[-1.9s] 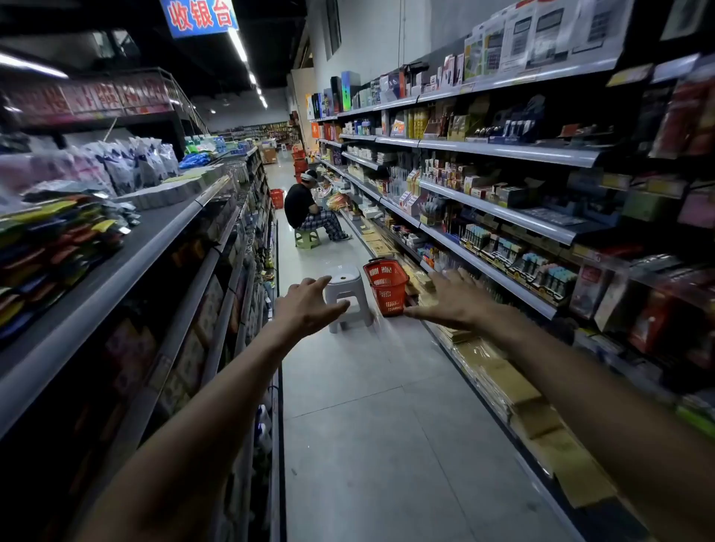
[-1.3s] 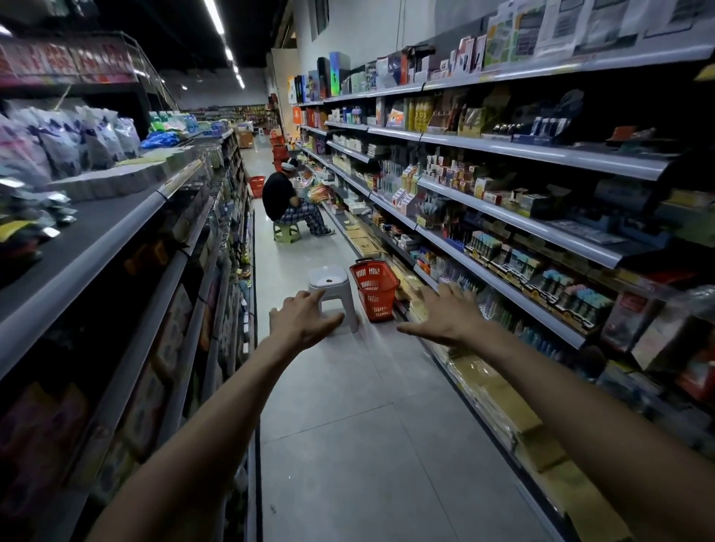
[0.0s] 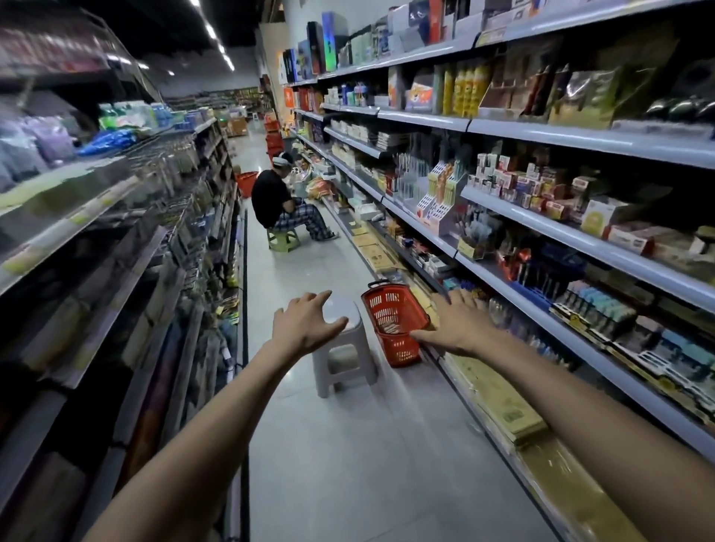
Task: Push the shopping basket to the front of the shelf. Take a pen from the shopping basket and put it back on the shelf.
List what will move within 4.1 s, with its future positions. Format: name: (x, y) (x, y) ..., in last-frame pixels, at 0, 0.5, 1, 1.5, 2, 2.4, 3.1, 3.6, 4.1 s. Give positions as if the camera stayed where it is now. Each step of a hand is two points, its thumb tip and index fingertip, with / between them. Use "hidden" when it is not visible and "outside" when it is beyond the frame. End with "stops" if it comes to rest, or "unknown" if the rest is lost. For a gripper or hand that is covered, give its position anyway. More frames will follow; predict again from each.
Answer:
left hand: (347, 318)/(329, 289) (300, 251)/(294, 234) (312, 219)/(309, 207) (336, 195)/(335, 187) (345, 188)/(352, 183) (370, 189)/(378, 184) (398, 203)/(407, 199) (389, 238)/(400, 236) (386, 263)/(395, 258)
right hand: (408, 332)/(436, 294) (346, 257)/(372, 236) (340, 225)/(365, 214) (355, 200)/(380, 200) (361, 197)/(384, 197) (375, 192)/(400, 195) (398, 212)/(418, 216) (392, 246)/(411, 247) (388, 271)/(406, 271)

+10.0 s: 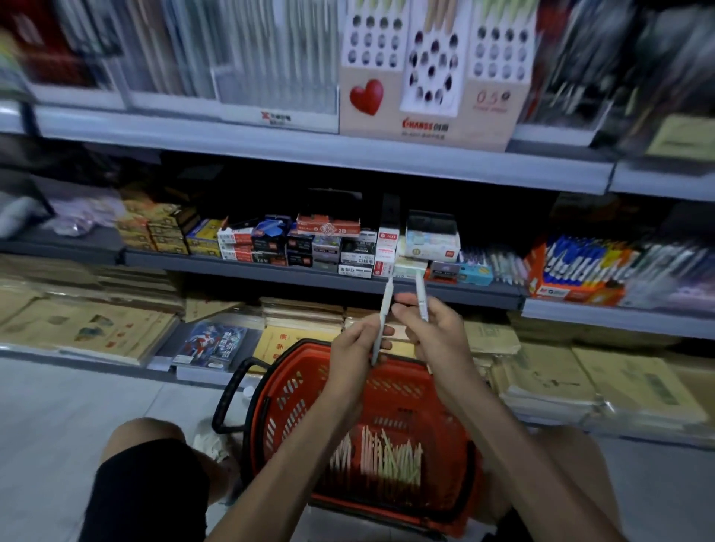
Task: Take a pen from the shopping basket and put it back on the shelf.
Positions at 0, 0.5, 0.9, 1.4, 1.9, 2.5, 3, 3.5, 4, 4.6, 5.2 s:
white click pen: (382, 321) (373, 144) outside outside (228, 17) (231, 27) (220, 7) hidden hidden hidden hidden
white click pen: (423, 315) (425, 81) outside outside outside outside outside (260, 2) outside (241, 6) (243, 29)
left hand: (375, 321)/(391, 325) (364, 149)/(383, 149) (272, 25)/(271, 19) outside (226, 33)/(229, 38) (225, 38)/(228, 45) (220, 28)/(220, 39) (255, 25)/(257, 22) (241, 8)/(236, 0) (240, 18)/(241, 29) (241, 55)/(241, 75)
right hand: (398, 308)/(396, 301) (372, 91)/(383, 85) outside outside outside outside outside outside outside outside (238, 7)/(249, 16)

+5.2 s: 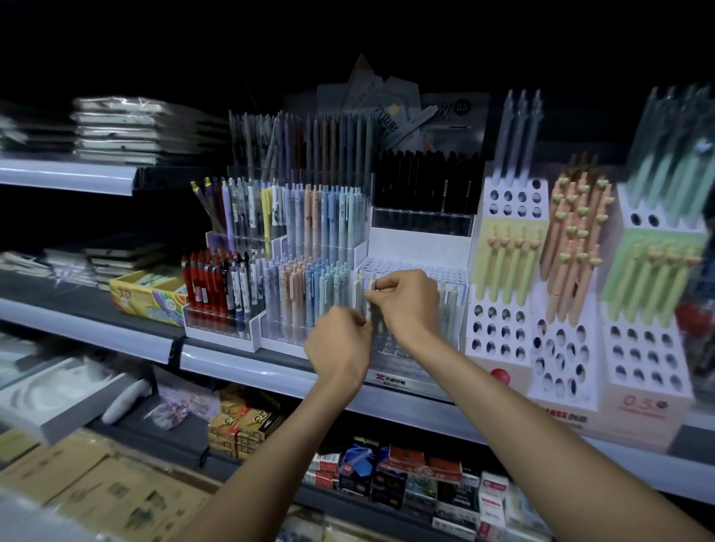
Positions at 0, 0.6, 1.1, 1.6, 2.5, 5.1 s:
left hand: (364, 323)/(362, 342) (362, 329)/(358, 348) (369, 337)/(365, 326) (394, 413)/(361, 337) outside outside
right hand: (369, 292)/(377, 298) (366, 295)/(369, 296) (393, 303)/(399, 300) (412, 404)/(455, 317) outside outside

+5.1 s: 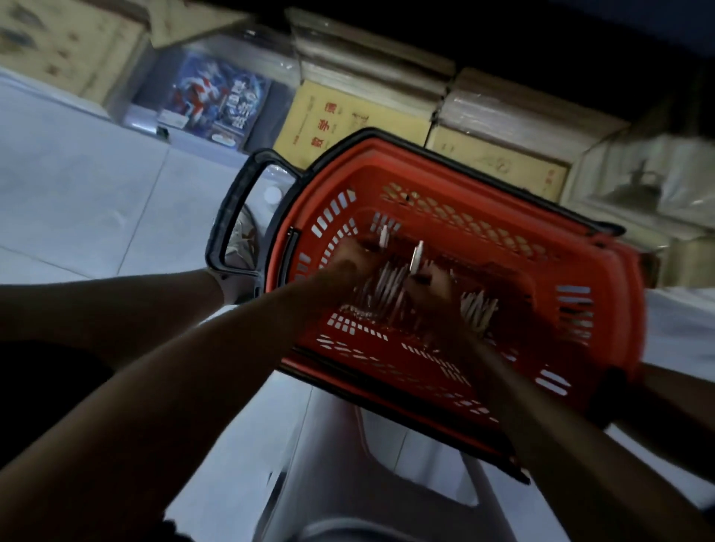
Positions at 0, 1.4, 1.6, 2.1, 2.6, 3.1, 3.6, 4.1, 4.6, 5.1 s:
white click pen: (382, 245) (446, 359) (442, 357) (433, 347) (516, 304) hidden hidden hidden hidden hidden
white click pen: (414, 266) (520, 397) (523, 393) (574, 410) hidden hidden hidden hidden hidden hidden
left hand: (387, 257)/(382, 256) (454, 380)/(453, 351) (442, 367)/(452, 353) (422, 345)/(454, 356) (478, 305)/(504, 265) unknown
right hand: (401, 276)/(408, 286) (506, 397)/(526, 380) (525, 393)/(537, 381) (566, 394)/(511, 393) unknown

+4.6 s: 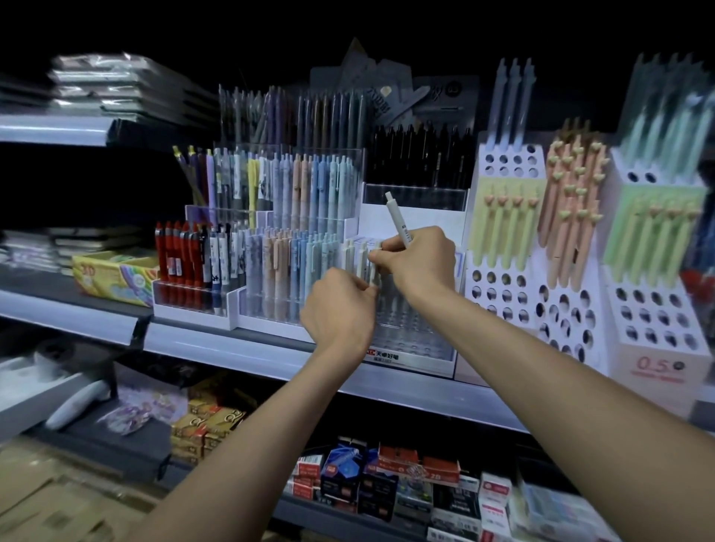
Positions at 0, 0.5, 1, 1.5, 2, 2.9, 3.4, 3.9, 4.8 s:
white click pen: (401, 228) (396, 238) (421, 240) (428, 281) (405, 282) (390, 264) (386, 279) stops
left hand: (374, 280)/(369, 291) (372, 288)/(368, 304) (356, 292)/(351, 311) (402, 295)/(403, 300) (413, 286)/(416, 297) (385, 270)/(381, 286) (387, 288)/(377, 302) (383, 293)/(375, 311) (380, 302)/(365, 313)
right hand: (369, 251)/(382, 253) (367, 256)/(379, 260) (385, 251)/(399, 266) (416, 259)/(416, 286) (398, 267)/(413, 255) (391, 238)/(398, 234) (391, 257)/(397, 254) (385, 257)/(392, 257) (406, 266)/(414, 257)

